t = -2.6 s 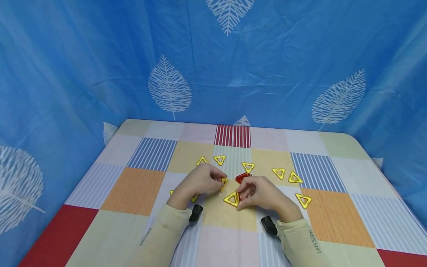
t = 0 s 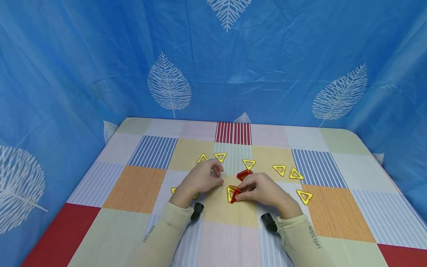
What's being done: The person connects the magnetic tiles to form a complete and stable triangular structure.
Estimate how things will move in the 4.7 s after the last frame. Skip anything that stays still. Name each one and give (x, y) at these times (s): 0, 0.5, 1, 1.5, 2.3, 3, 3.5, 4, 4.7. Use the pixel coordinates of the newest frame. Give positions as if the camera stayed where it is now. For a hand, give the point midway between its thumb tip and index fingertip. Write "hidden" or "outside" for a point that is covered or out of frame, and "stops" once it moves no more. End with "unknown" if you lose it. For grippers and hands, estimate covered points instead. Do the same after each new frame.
yellow and red triangular tile: (203, 159) (203, 159) (203, 159) (209, 164) (214, 165) (224, 191) (228, 192) stops
left hand: (224, 177) (201, 161) (204, 161) (205, 162) (213, 165) (224, 189) (232, 193) (235, 193) (235, 197)

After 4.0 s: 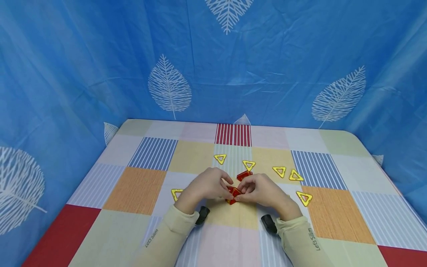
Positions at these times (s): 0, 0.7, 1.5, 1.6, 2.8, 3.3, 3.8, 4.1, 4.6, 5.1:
yellow and red triangular tile: (195, 194) (195, 194) (195, 194) (195, 194) (195, 194) (201, 193) (233, 212) (235, 215) stops
left hand: (234, 194) (235, 198) (233, 189) (231, 189) (198, 197) (205, 200) (233, 214) stops
right hand: (238, 197) (239, 197) (240, 195) (240, 194) (239, 192) (240, 193) (252, 189) (263, 186) (286, 197) (286, 203)

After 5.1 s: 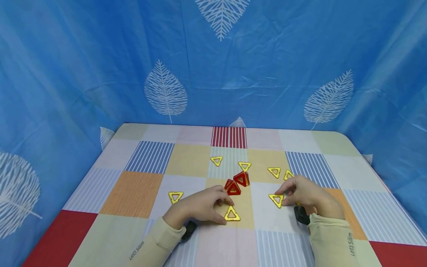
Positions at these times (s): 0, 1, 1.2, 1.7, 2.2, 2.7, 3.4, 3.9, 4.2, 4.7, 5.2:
yellow and red triangular tile: (277, 200) (268, 193) (260, 198) (245, 208) (238, 209) (238, 209) (238, 208) (237, 208) (237, 207) (238, 208) (236, 205)
yellow and red triangular tile: (175, 197) (175, 197) (175, 197) (175, 197) (175, 197) (175, 197) (185, 191) (200, 192) (208, 194) (222, 202) (226, 203)
left hand: (231, 216) (232, 214) (233, 213) (234, 212) (231, 212) (184, 197) (188, 193) (202, 194) (210, 197) (224, 205) (226, 206)
right hand: (281, 202) (271, 195) (264, 199) (248, 210) (240, 212) (239, 212) (239, 212) (239, 212) (239, 213) (240, 211) (238, 209)

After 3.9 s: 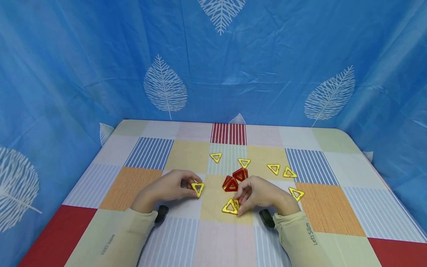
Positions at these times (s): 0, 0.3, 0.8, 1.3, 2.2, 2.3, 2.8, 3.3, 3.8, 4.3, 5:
yellow and red triangular tile: (198, 188) (206, 191) (221, 198) (225, 200) (225, 200) (225, 200) (226, 203) (228, 206) stops
yellow and red triangular tile: (290, 173) (290, 173) (290, 173) (290, 173) (290, 173) (290, 173) (290, 173) (290, 173) (290, 173) (291, 170) (261, 186)
left hand: (201, 190) (209, 193) (223, 201) (225, 202) (227, 203) (228, 203) (228, 206) stops
right hand: (238, 209) (238, 209) (238, 208) (237, 205) (236, 208) (236, 208) (241, 200) (275, 175) (295, 178) (296, 173) (265, 188)

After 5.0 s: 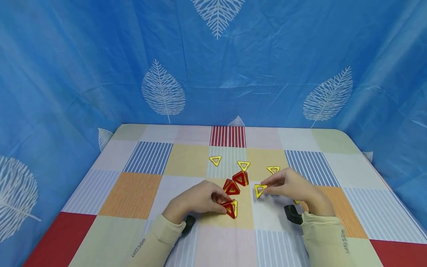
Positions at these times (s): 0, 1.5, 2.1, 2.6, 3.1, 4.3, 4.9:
yellow and red triangular tile: (230, 209) (228, 208) (229, 206) (239, 202) (249, 194) stops
yellow and red triangular tile: (260, 190) (233, 205) (236, 203) (246, 199) (256, 192) stops
left hand: (230, 209) (229, 209) (228, 208) (227, 207) (227, 207) (218, 161) (219, 166)
right hand: (265, 190) (236, 209) (233, 210) (243, 206) (253, 197) stops

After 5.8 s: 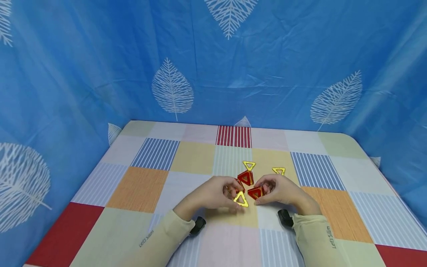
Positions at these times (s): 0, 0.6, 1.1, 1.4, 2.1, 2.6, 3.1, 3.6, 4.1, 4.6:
yellow and red triangular tile: (241, 200) (239, 216) (239, 215) (238, 215) (239, 213) stops
yellow and red triangular tile: (302, 197) (302, 197) (302, 197) (302, 197) (299, 194) (288, 189) (264, 201) (247, 210) (246, 209) (244, 208)
left hand: (242, 202) (241, 219) (237, 218) (238, 217) (238, 216) (238, 214) stops
right hand: (257, 197) (257, 197) (283, 186) (300, 193) (303, 197) (292, 191) (268, 201) (251, 212) (247, 213) (245, 212)

